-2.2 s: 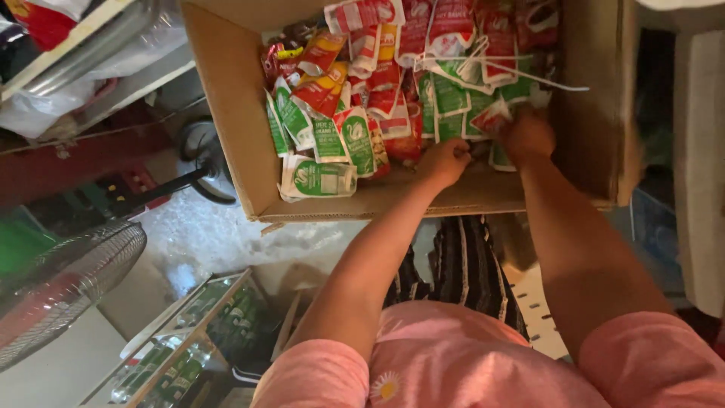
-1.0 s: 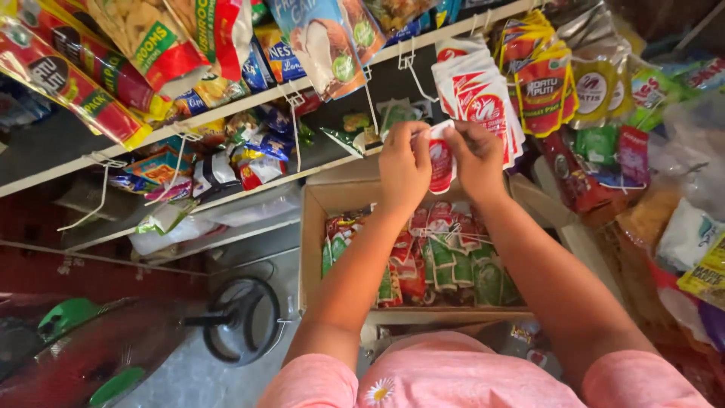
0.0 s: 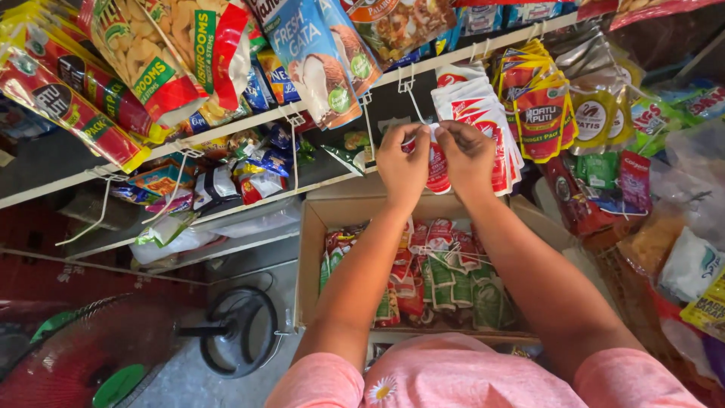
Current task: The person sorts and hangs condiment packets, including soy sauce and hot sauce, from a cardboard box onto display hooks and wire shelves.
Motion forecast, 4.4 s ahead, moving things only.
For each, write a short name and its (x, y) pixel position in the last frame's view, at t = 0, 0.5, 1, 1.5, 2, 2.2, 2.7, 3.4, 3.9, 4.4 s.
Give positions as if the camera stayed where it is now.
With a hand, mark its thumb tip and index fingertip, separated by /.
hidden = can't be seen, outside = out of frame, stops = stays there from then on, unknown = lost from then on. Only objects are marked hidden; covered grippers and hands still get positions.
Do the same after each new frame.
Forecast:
red soy sauce pouch: (437, 164) (432, 162) (415, 114) hidden hidden hidden hidden hidden hidden (395, 121)
red soy sauce pouch: (439, 236) (439, 236) (439, 236) (439, 236) (439, 236) (439, 236) (439, 236) (420, 222) (437, 254) (430, 261)
left hand: (424, 128)/(419, 129) (420, 128)/(416, 129) (404, 100)/(400, 105) (397, 125)/(386, 124) (415, 241)/(413, 236) (418, 259)/(415, 250) (416, 259)/(423, 243) (417, 236)/(419, 229) (425, 257)/(429, 251) (428, 310)/(428, 295)
right hand: (440, 131)/(439, 126) (436, 132)/(435, 126) (419, 132)/(418, 105) (414, 161)/(412, 136) (440, 251)/(435, 249) (438, 266)/(435, 261) (448, 264)/(450, 247) (448, 269)/(447, 260) (455, 242)/(435, 244) (435, 241)/(430, 231)

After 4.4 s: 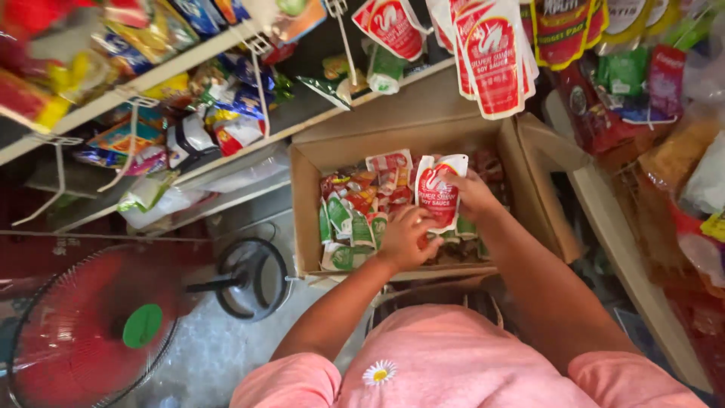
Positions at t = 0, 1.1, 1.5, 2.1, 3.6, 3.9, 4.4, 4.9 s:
red soy sauce pouch: (438, 193) (417, 134) (432, 104) (443, 95) hidden hidden hidden hidden
white wire display hook: hidden hidden hidden hidden hidden hidden (465, 186) (445, 191)
left hand: (439, 243)/(438, 228) (386, 89)/(380, 91) (421, 48)/(416, 45) (424, 32)/(418, 35) (402, 48)/(395, 61) (399, 98)/(393, 98) (470, 207)/(472, 196) (453, 207)/(455, 201)
right hand: (442, 171)/(436, 160) (431, 80)/(427, 75) (437, 46)/(430, 43) (441, 37)/(432, 36) (419, 74)/(414, 68) (437, 144)/(427, 132) (482, 211)/(474, 205) (493, 219)/(490, 210)

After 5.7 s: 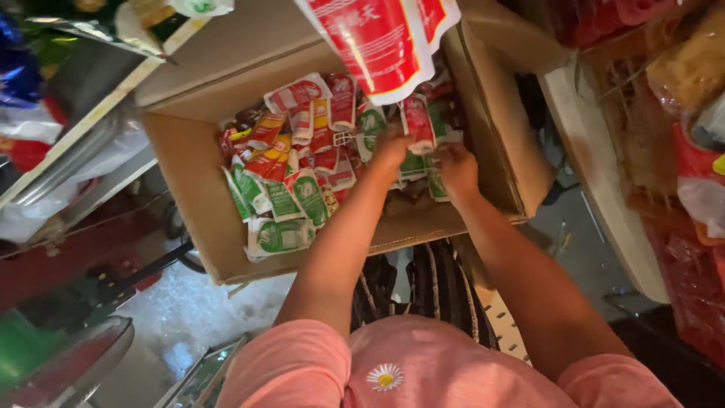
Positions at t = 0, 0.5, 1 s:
red soy sauce pouch: (417, 122) (372, 175) (230, 223)
left hand: (413, 131)/(413, 133) (370, 203)/(364, 183) (163, 186)/(128, 149)
right hand: (442, 150)/(437, 150) (383, 148)/(378, 147) (233, 147)/(237, 157)

